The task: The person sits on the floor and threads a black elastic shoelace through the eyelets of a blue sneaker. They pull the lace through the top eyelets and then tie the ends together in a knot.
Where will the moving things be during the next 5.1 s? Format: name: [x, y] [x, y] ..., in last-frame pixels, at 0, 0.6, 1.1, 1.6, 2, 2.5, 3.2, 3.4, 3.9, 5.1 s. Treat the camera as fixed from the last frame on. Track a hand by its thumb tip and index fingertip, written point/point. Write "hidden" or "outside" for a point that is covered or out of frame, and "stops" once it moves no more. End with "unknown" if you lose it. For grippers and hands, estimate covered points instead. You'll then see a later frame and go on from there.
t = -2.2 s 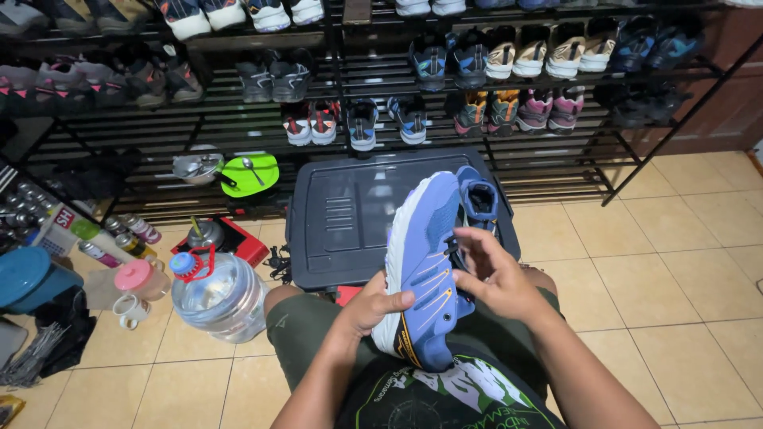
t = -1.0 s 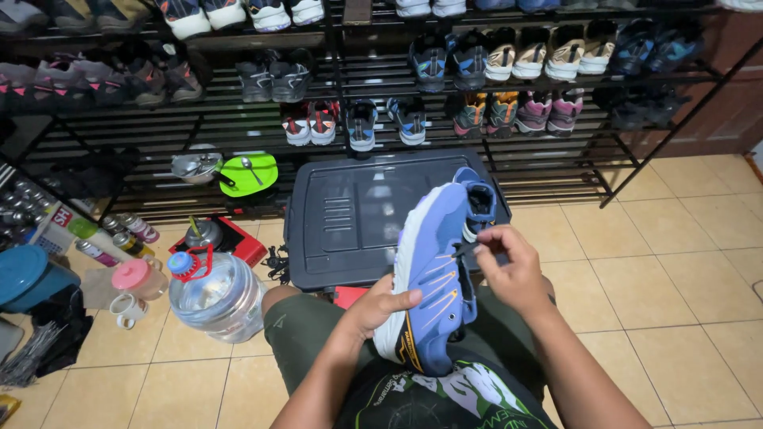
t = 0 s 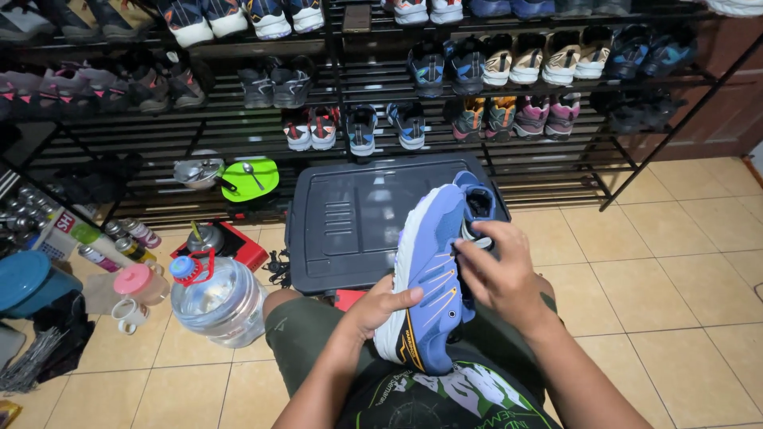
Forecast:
black shoelace: [459, 249] [484, 235] [458, 247] [487, 233] [458, 249] [463, 257] [459, 247] [468, 251] [458, 251] [447, 254]
left hand: [429, 289]/[438, 274] [428, 288]/[436, 273] [429, 290]/[437, 274] [429, 291]/[435, 272] [431, 290]/[439, 272] [431, 293]/[439, 273] [431, 292]/[438, 273] [432, 293]/[439, 274] [429, 289]/[437, 275] [413, 301]/[421, 262]
right hand: [462, 255]/[458, 244] [521, 219]/[516, 218] [458, 251]/[455, 247] [526, 214]/[529, 216] [459, 257]/[454, 245] [502, 225]/[501, 225] [457, 258]/[456, 254] [481, 238]/[479, 243] [477, 253]/[473, 231] [451, 278]/[452, 238]

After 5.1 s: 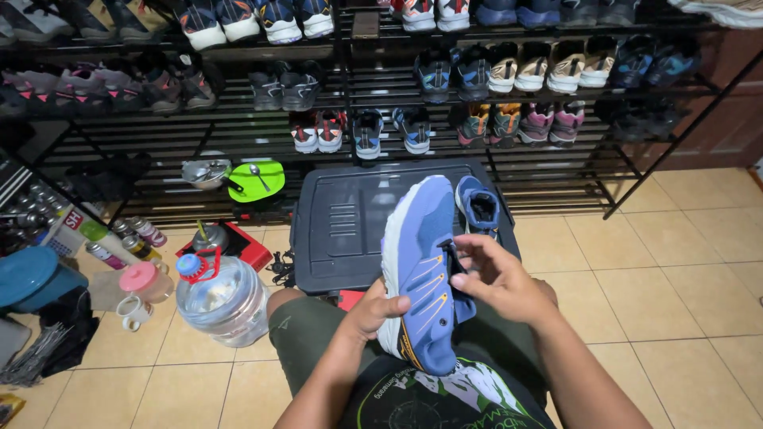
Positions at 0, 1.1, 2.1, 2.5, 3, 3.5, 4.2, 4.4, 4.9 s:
blue sneaker: [422, 274] [429, 277] [436, 282] stops
black shoelace: [453, 256] [465, 259] [472, 254] [491, 245] [498, 256] [509, 255] [523, 255] [548, 293] [544, 264]
left hand: [420, 300]/[428, 263] [434, 303]/[443, 271] [438, 306]/[447, 276] stops
right hand: [457, 280]/[459, 240] [468, 250]/[468, 251] [483, 239]/[480, 244] [506, 227]/[501, 234] [470, 248]/[473, 253] [463, 251]/[467, 253] [467, 249]/[470, 254] [521, 219]/[515, 230] [473, 245]/[474, 251]

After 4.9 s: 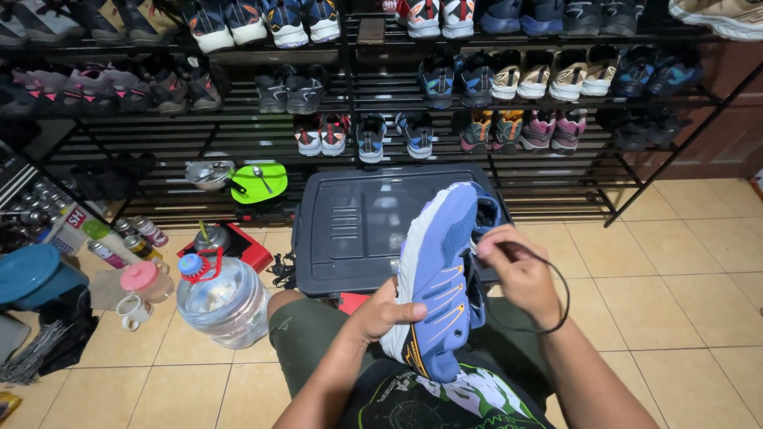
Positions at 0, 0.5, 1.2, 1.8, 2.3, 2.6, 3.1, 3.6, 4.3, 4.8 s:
black shoelace: [546, 265] [552, 263] [574, 257] [479, 271] [472, 254] [467, 252] [535, 224] [470, 256] [494, 239] [473, 255]
right hand: [475, 245]/[477, 251] [475, 250]/[476, 254] [472, 248]/[476, 256] [491, 289]/[490, 272] [466, 255]/[463, 245] [465, 252]/[464, 247] [602, 209]/[593, 208] [471, 264]/[468, 249] [535, 223]/[530, 224] [470, 261]/[465, 242]

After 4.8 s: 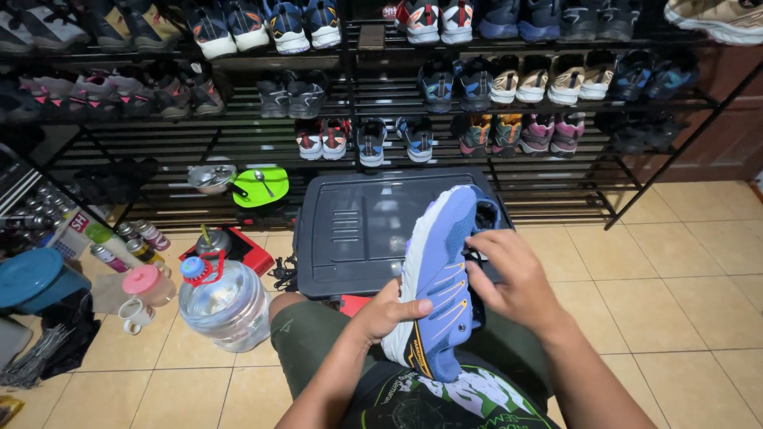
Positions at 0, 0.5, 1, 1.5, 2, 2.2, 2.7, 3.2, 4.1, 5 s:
black shoelace: [472, 255] [483, 244] [467, 252] [469, 253] [501, 239] [469, 251] [502, 236] [551, 251] [519, 240] [510, 244]
right hand: [469, 261]/[465, 242] [508, 234]/[502, 229] [473, 260]/[468, 238] [475, 249]/[470, 245] [517, 230]/[514, 219] [468, 257]/[464, 242] [528, 220]/[522, 219] [581, 195]/[573, 199] [535, 229]/[529, 223] [511, 242]/[505, 236]

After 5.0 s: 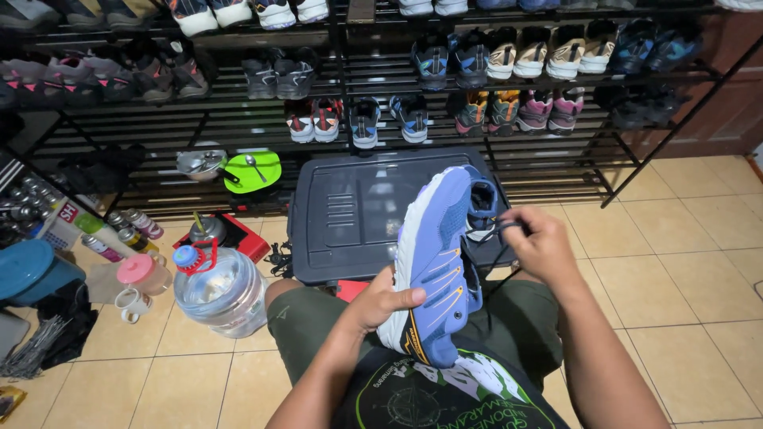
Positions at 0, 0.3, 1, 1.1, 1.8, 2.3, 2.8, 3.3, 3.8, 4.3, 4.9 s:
blue sneaker: [430, 267] [433, 266] [434, 268] [434, 269] [432, 266] [421, 256] [406, 257] [374, 239] [389, 217] stops
black shoelace: [507, 226] [514, 226] [487, 235] [507, 227] [481, 238] [521, 261] [443, 265] [416, 261] [429, 259] [442, 258] [446, 242]
left hand: [432, 293]/[442, 263] [436, 294]/[445, 263] [438, 295]/[446, 266] [439, 294]/[447, 265] [435, 293]/[443, 262] [419, 272]/[425, 261] [425, 268]/[398, 261] [363, 255]/[364, 258] [429, 252]/[436, 247] [426, 242]/[428, 243] [442, 237]/[447, 240]
right hand: [508, 225]/[502, 218] [519, 226]/[511, 215] [490, 233]/[490, 228] [512, 229]/[511, 224] [475, 236]/[467, 231] [528, 221]/[524, 207] [430, 267]/[430, 268] [413, 264]/[413, 270] [435, 258]/[429, 252] [449, 275]/[441, 267] [424, 261]/[428, 255]

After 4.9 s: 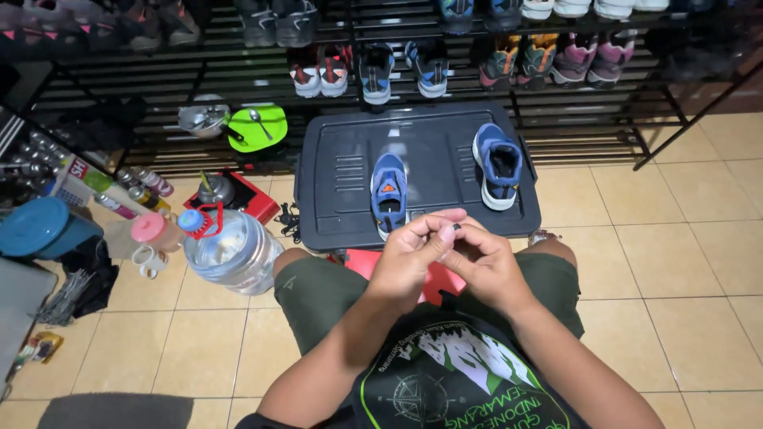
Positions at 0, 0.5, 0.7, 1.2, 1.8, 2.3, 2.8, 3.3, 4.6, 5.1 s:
black shoelace: [455, 231] [455, 239] [462, 248] [469, 264] [468, 269] [467, 273] [461, 279] [441, 275] hidden [464, 265]
left hand: [451, 226]/[456, 229] [430, 221]/[444, 221] [432, 225]/[473, 225] [460, 256]/[467, 250] [483, 285]/[490, 285] [451, 270]/[464, 275] [438, 288]/[442, 271] [405, 217]/[492, 239] [489, 289]/[500, 289] [452, 263]/[462, 263]
right hand: [428, 251]/[434, 244] [461, 254]/[455, 256] [468, 247]/[457, 234] [485, 269]/[471, 263] [493, 304]/[459, 230] [464, 281]/[441, 258] [493, 281]/[484, 268] [489, 281]/[469, 274] [466, 321]/[444, 234] [470, 271]/[456, 261]

